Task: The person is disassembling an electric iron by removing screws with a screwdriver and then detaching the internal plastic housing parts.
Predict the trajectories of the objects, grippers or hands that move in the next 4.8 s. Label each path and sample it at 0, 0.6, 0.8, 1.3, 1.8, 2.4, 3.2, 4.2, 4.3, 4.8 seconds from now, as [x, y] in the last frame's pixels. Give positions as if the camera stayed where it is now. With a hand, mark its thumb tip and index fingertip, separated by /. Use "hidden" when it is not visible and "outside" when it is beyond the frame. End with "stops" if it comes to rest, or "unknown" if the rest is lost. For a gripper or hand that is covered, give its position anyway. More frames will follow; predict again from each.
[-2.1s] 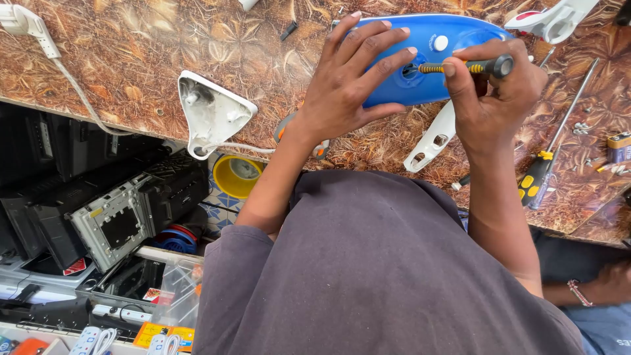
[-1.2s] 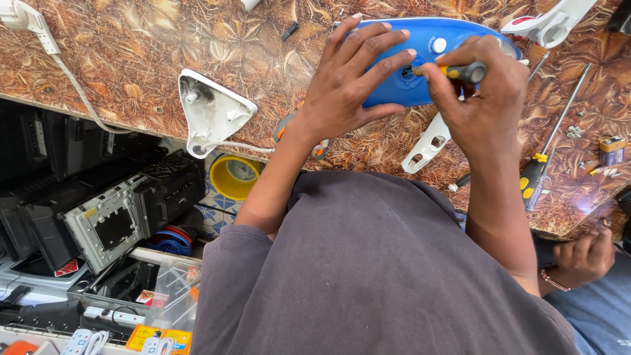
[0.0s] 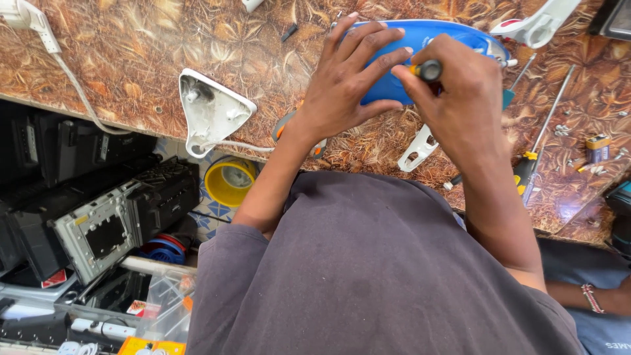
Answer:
small yellow and black screwdriver: [425, 70] [411, 61] [408, 63] [403, 66] [399, 70] [427, 92] [415, 75] [401, 74] stops
blue electric iron body: [414, 54] [440, 54] [403, 88] [388, 68] [400, 48] [410, 39] [416, 24] [424, 30] stops
left hand: [411, 109]/[408, 53] [404, 81]/[405, 61] [400, 68]/[406, 54] [384, 18]/[380, 18] [368, 16]/[393, 14] [382, 34]/[395, 7] [385, 22]/outside [392, 24]/outside stops
right hand: [391, 68]/[417, 67] [387, 83]/[420, 64] [409, 68]/[412, 80] [429, 95]/[428, 101] [400, 74]/[395, 111] [407, 75]/[404, 98] [404, 69]/[409, 89] [396, 90]/[410, 98] [397, 89]/[410, 102] [412, 115]/[411, 110]

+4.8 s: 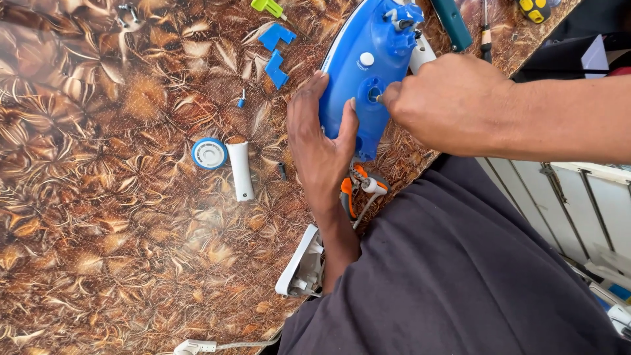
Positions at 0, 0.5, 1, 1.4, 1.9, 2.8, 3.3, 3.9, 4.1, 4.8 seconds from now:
small yellow and black screwdriver: [380, 98] [381, 100] [383, 100] [381, 99] [398, 98] [431, 96] [457, 78] [465, 97] [474, 99] [474, 89]
blue electric iron body: [369, 75] [370, 76] [368, 80] [366, 82] [359, 86] [377, 70] [389, 58] [395, 76] [399, 80] [391, 82]
left hand: [350, 101]/[326, 76] [351, 103]/[330, 79] [350, 104]/[329, 80] [348, 106]/[328, 81] [346, 107]/[325, 81] [351, 96]/[331, 72] [365, 89]/[345, 67] [365, 98]/[346, 75] [371, 102]/[352, 78] unknown
right hand: [425, 108]/[418, 105] [424, 106]/[409, 89] [432, 98]/[401, 82] [425, 91]/[395, 81] [404, 104]/[368, 79] [449, 106]/[432, 88] [462, 81]/[456, 71] [463, 105]/[472, 88] [473, 104]/[483, 88] [487, 95]/[494, 79]

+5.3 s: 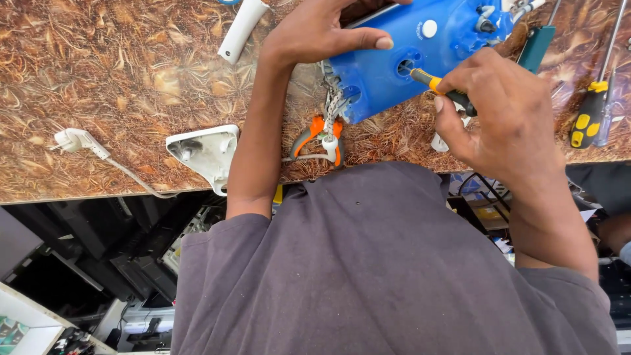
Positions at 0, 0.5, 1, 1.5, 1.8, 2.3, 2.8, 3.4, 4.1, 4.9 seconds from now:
small yellow and black screwdriver: [438, 85] [437, 87] [410, 73] [408, 70] [407, 69] [406, 67] [411, 62] [432, 65] [420, 64] [406, 62]
blue electric iron body: [414, 54] [414, 56] [412, 56] [396, 37] [391, 35] [388, 42] [391, 39] [399, 36] [396, 44] [397, 42]
left hand: [387, 47]/outside [388, 48]/[405, 1] [389, 39]/[405, 2] [380, 18]/outside [376, 18]/outside [370, 23]/outside [371, 22]/outside [374, 17]/outside stops
right hand: [442, 93]/[450, 86] [439, 92]/[447, 86] [457, 97]/[422, 60] [436, 61]/[405, 43] [440, 79]/[411, 49] [440, 98]/[418, 47] [417, 82]/[431, 61] [416, 60]/[424, 63] [426, 97]/[431, 81] [417, 58]/[416, 89]

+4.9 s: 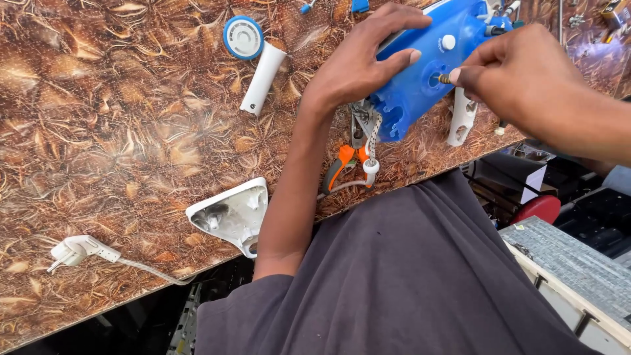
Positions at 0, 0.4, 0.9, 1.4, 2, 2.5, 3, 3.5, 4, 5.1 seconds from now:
small yellow and black screwdriver: [447, 79] [461, 80] [444, 80] [473, 75] [456, 80] [458, 81] [459, 82] hidden hidden hidden
blue electric iron body: [436, 65] [432, 67] [431, 64] [428, 65] [431, 63] [438, 64] [447, 67] [458, 60] [454, 62] [445, 72]
left hand: [417, 51]/[430, 23] [414, 55]/[429, 24] [414, 51]/[428, 21] [417, 50]/[426, 19] [416, 49]/[429, 17] [420, 55]/[432, 23] [438, 59]/[446, 26] [439, 58]/[450, 26] [444, 56]/[452, 26] [444, 55]/[451, 24]
right hand: [456, 74]/[463, 99] [456, 88]/[462, 81] [457, 86]/[466, 89] [459, 89]/[466, 73] [451, 68]/[473, 96] [465, 101]/[463, 94] [470, 86]/[492, 91] [456, 97]/[438, 101] [467, 82]/[481, 87] [448, 74]/[445, 60]

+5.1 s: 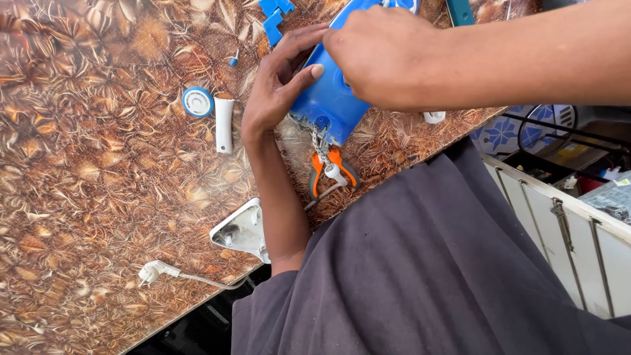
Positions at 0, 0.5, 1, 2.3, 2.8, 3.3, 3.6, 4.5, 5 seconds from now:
small yellow and black screwdriver: hidden hidden hidden [363, 71] [366, 86] [367, 77] stops
blue electric iron body: [337, 77] [338, 84] [337, 84] [345, 58] stops
right hand: [356, 71]/[354, 57] [367, 80]/[340, 79] [371, 74]/[371, 82] [369, 78]/[393, 67] [395, 84]/[375, 91] [392, 80]/[387, 84] [393, 80]/[376, 84] [394, 83]/[381, 87] [394, 83]/[381, 89]

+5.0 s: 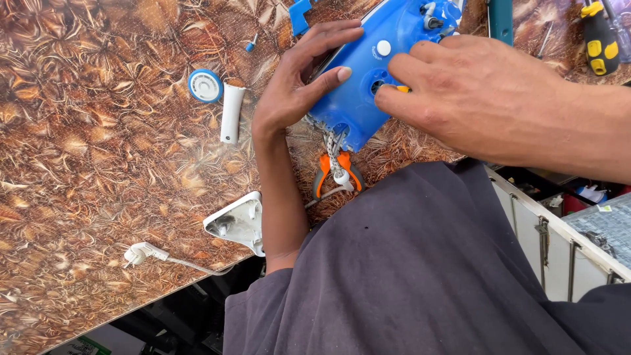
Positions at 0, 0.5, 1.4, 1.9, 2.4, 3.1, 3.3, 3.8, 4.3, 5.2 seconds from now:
right hand: [424, 101]/[411, 106] [408, 107]/[413, 123] [419, 103]/[416, 104] [412, 105]/[412, 102] [421, 96]/[413, 103] [419, 96]/[416, 102] [418, 98]/[415, 103] [424, 95]/[417, 104] [397, 107]/[424, 101] [417, 93]/[411, 98]

